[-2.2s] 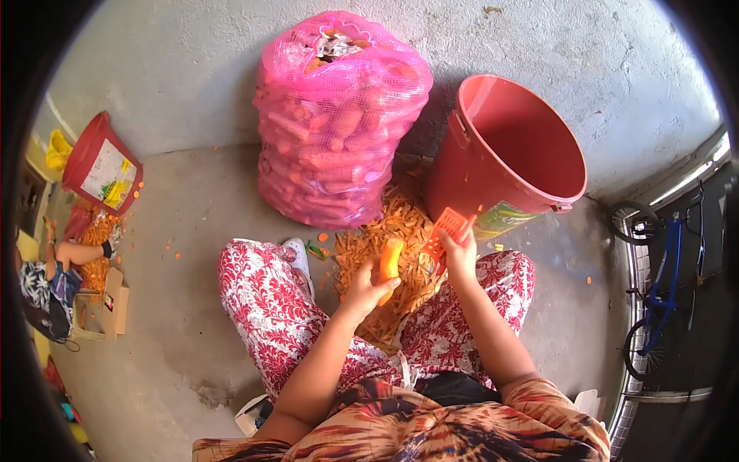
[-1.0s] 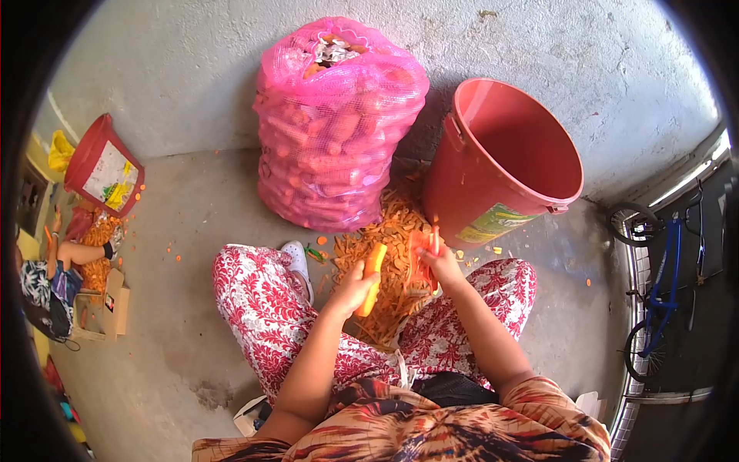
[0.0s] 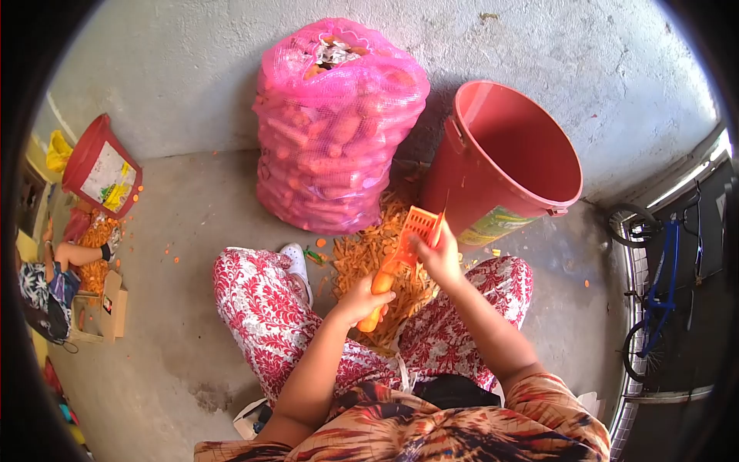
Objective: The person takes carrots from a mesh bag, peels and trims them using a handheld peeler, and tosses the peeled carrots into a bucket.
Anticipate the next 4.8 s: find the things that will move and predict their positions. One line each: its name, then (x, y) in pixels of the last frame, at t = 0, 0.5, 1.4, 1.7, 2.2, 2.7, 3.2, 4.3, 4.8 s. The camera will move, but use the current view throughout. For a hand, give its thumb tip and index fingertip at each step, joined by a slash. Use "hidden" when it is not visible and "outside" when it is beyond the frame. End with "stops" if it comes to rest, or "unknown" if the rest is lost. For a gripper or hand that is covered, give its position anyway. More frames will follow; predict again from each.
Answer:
peeled carrot: (376, 300) (378, 289) (373, 271) (390, 286) (375, 269) (372, 270) (378, 276) (371, 270) (375, 263)
orange plastic peeler: (412, 239) (430, 245) (409, 299) (413, 301) (408, 289) (398, 297) (405, 301) (404, 297) (420, 279)
small red-handled knife: (439, 225) (451, 228) (401, 276) (409, 276) (412, 267) (396, 276) (401, 271) (400, 268) (433, 242)
left hand: (395, 298)/(392, 282) (395, 288)/(389, 278) (377, 278)/(369, 268) (395, 299)/(390, 284) (387, 278)/(378, 268) (374, 276)/(369, 267) (377, 282)/(375, 270) (375, 274)/(369, 264) (372, 261)/(371, 247)
right hand: (413, 234)/(420, 217) (429, 236)/(434, 227) (403, 290)/(406, 282) (408, 288)/(413, 283) (405, 280)/(401, 277) (399, 291)/(401, 282) (400, 288)/(403, 281) (404, 284)/(408, 277) (417, 253)/(399, 255)

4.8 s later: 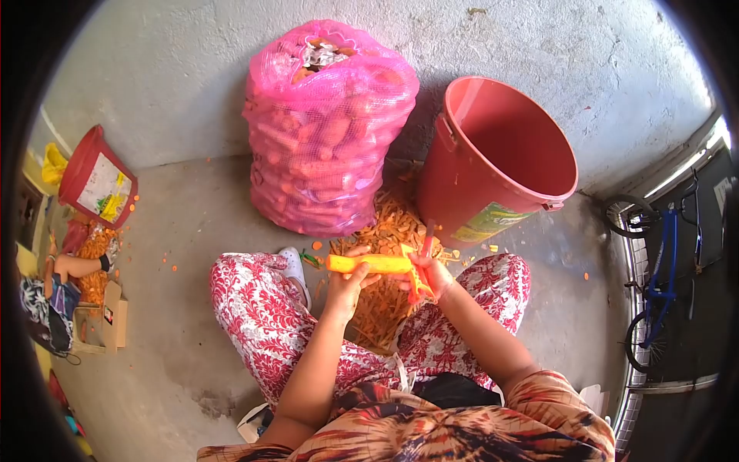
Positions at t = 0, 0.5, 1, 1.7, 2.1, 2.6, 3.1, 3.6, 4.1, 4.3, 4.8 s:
peeled carrot: (368, 264) (392, 271) (369, 262) (371, 264) (377, 271) (370, 264) (379, 272) (368, 270) stops
orange plastic peeler: (416, 278) (431, 257) (418, 272) (409, 302) (412, 308) (404, 301) (425, 276) (411, 290) (400, 302) (399, 302) (407, 293)
small red-handled knife: (427, 241) (452, 237) (425, 250) (389, 273) (398, 270) (386, 272) (419, 236) (408, 265) (392, 274) (392, 275) (401, 267)
left hand: (365, 263)/(364, 249) (381, 288)/(388, 266) (380, 281)/(368, 275) (378, 278)/(368, 270) (381, 282)/(373, 273) (376, 276)/(366, 267) (381, 286)/(372, 278) (375, 279)/(365, 263) (371, 278)/(362, 266) (371, 278)/(361, 263) (375, 273)/(366, 261)
right hand: (412, 253)/(394, 256) (436, 236)/(421, 234) (420, 263)/(413, 259) (401, 285)/(408, 277) (408, 282)/(413, 276) (401, 288)/(403, 278) (428, 262)/(435, 260) (408, 279)/(405, 275) (395, 291)/(396, 284) (396, 292)/(396, 284) (404, 285)/(403, 286)

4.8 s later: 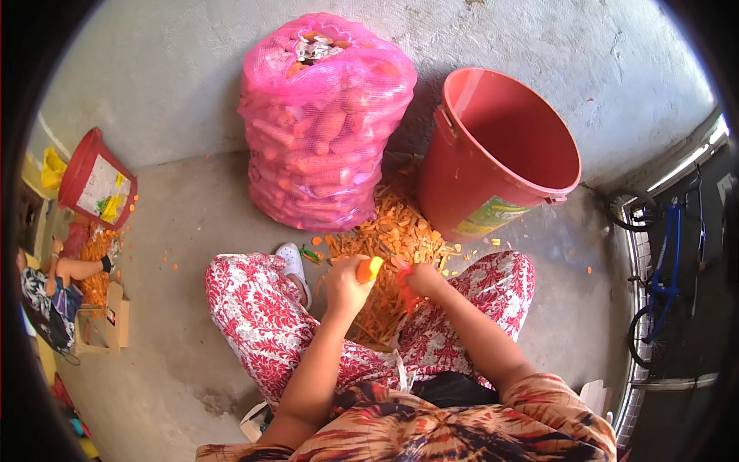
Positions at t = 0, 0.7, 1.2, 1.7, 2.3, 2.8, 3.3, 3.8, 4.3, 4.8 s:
peeled carrot: (367, 270) (529, 123) hidden hidden hidden hidden hidden hidden hidden hidden
tapered carrot: hidden hidden hidden hidden hidden (280, 46) (279, 63) (332, 231) (348, 301) (389, 312)
orange plastic peeler: (406, 290) (408, 305) (403, 307) (383, 296) (377, 288) (379, 284) (370, 289) (404, 277) (412, 317) (410, 304)
small red-handled knife: (400, 263) (390, 278) (376, 282) (352, 278) (344, 272) (349, 265) (347, 270) (414, 245) (427, 274) (434, 258)
left hand: (372, 270)/(363, 258) (512, 144)/(514, 82) (330, 53)/(327, 54) (276, 58)/(266, 38) (284, 42)/(271, 36) (285, 47)/(274, 43) (274, 74)/(257, 64) (330, 257)/(303, 234) (344, 318)/(326, 306) (347, 310)/(362, 306)
right hand: (403, 281)/(403, 283) (403, 291)/(408, 293) (395, 293)/(399, 295) (370, 283)/(376, 283) (357, 275)/(362, 272) (364, 269)/(368, 269) (362, 277)/(366, 272) (402, 259)/(402, 263) (408, 291)/(403, 290) (410, 277)/(404, 273)

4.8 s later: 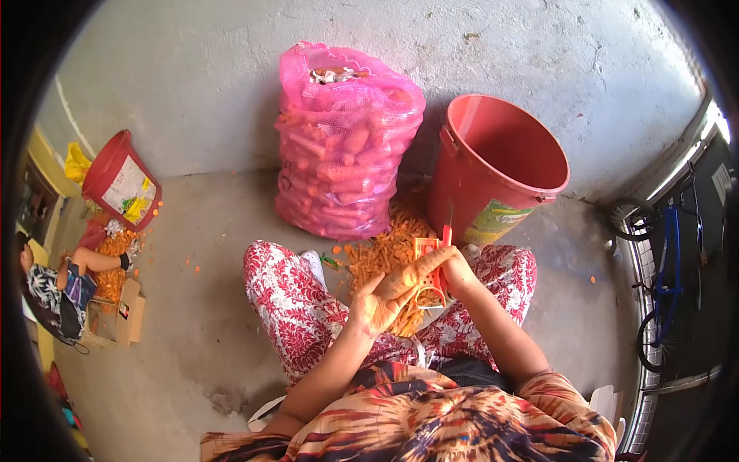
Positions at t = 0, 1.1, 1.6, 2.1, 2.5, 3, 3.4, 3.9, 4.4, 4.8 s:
tapered carrot: (413, 273) (359, 256) (378, 254) (385, 256) (382, 262) (382, 259) (379, 262) (381, 247) (389, 286) (390, 279)
orange plastic peeler: (430, 274) (416, 299) (406, 303) (403, 304) (400, 310) (402, 311) (401, 314) (400, 302) (410, 244) (399, 249)
small red-handled knife: (447, 233) (419, 274) (408, 272) (405, 280) (401, 284) (400, 281) (400, 284) (406, 278) (430, 227) (416, 222)
left hand: (379, 272)/(391, 268) (360, 246)/(354, 242) (371, 257)/(367, 247) (372, 269)/(366, 256) (366, 270)/(364, 256) (366, 271)/(363, 255) (368, 275)/(363, 261) (372, 246)/(371, 237) (384, 256)/(398, 257) (386, 255)/(400, 256)
right hand: (429, 249)/(423, 248) (412, 287)/(408, 287) (399, 282)/(395, 287) (396, 290)/(392, 292) (396, 299)/(391, 299) (393, 297)/(394, 306) (389, 300)/(387, 307) (396, 289)/(393, 295) (413, 229)/(418, 230) (403, 233)/(409, 234)

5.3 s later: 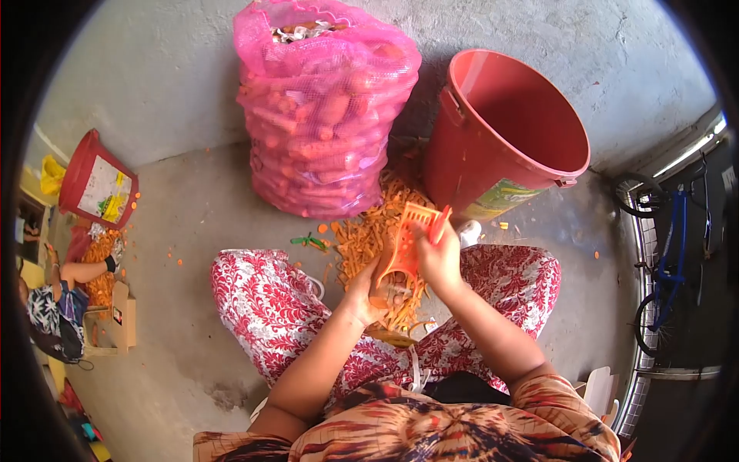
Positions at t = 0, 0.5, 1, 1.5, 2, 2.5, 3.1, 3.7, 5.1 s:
tapered carrot: (382, 289) (389, 290) (393, 296) (398, 288) (391, 293) (391, 274) (390, 294) (393, 280) (397, 287)
orange plastic peeler: (405, 245) (408, 244) (405, 260) (461, 203) (402, 259) (447, 203) (402, 259) (466, 200) (434, 223)
small red-handled knife: (441, 221) (435, 229) (437, 238) (490, 188) (430, 235) (481, 188) (435, 233) (502, 192) (460, 210)
left hand: (379, 258)/(396, 261) (389, 259)/(406, 264) (388, 265)/(406, 271) (385, 273)/(405, 284) (381, 261)/(401, 264) (384, 258)/(404, 264) (382, 257)/(403, 256) (382, 263)/(402, 278) (390, 267)/(410, 285)
right hand: (413, 227)/(414, 219) (417, 223)/(422, 222) (409, 241)/(412, 235) (471, 188)/(475, 193) (405, 239)/(409, 236) (453, 192)/(453, 192) (407, 238)/(408, 235) (480, 185)/(481, 185) (439, 209)/(442, 207)

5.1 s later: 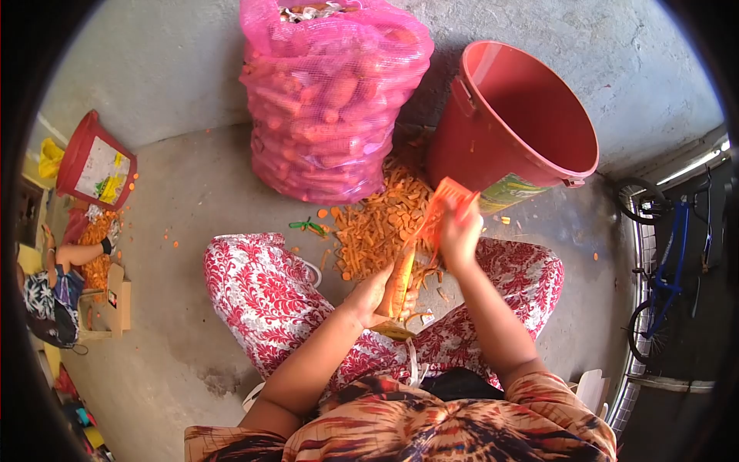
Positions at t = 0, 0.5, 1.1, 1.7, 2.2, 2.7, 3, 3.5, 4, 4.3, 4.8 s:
tapered carrot: (398, 281) (387, 285) (396, 281) (389, 291) (402, 285) (389, 270) (366, 253) (359, 252) (362, 252) (362, 252) (353, 244)
orange plastic peeler: (440, 216) (403, 252) (464, 194) (401, 256) (468, 199) (432, 226) (442, 224) (439, 225) (441, 224) (445, 222) (482, 203)
small red-handled knife: (468, 204) (443, 234) (496, 183) (436, 233) (500, 187) (471, 208) (481, 203) (476, 201) (477, 199) (481, 199) (524, 187)
left hand: (392, 260)/(412, 279) (381, 245)/(402, 251) (388, 261)/(409, 279) (384, 255)/(403, 259) (396, 267)/(413, 282) (386, 258)/(397, 258) (363, 249)/(376, 240) (357, 252)/(367, 233) (364, 257)/(370, 239) (368, 257)/(369, 239) (368, 245)/(366, 232)
right hand: (446, 202)/(449, 200) (407, 236)/(409, 231) (474, 179)/(474, 178) (402, 240)/(405, 238) (475, 185)/(477, 189) (436, 211)/(438, 208) (447, 207)/(447, 203) (445, 207)/(443, 206) (445, 208)/(443, 207) (449, 204)/(447, 203) (494, 185)/(493, 184)

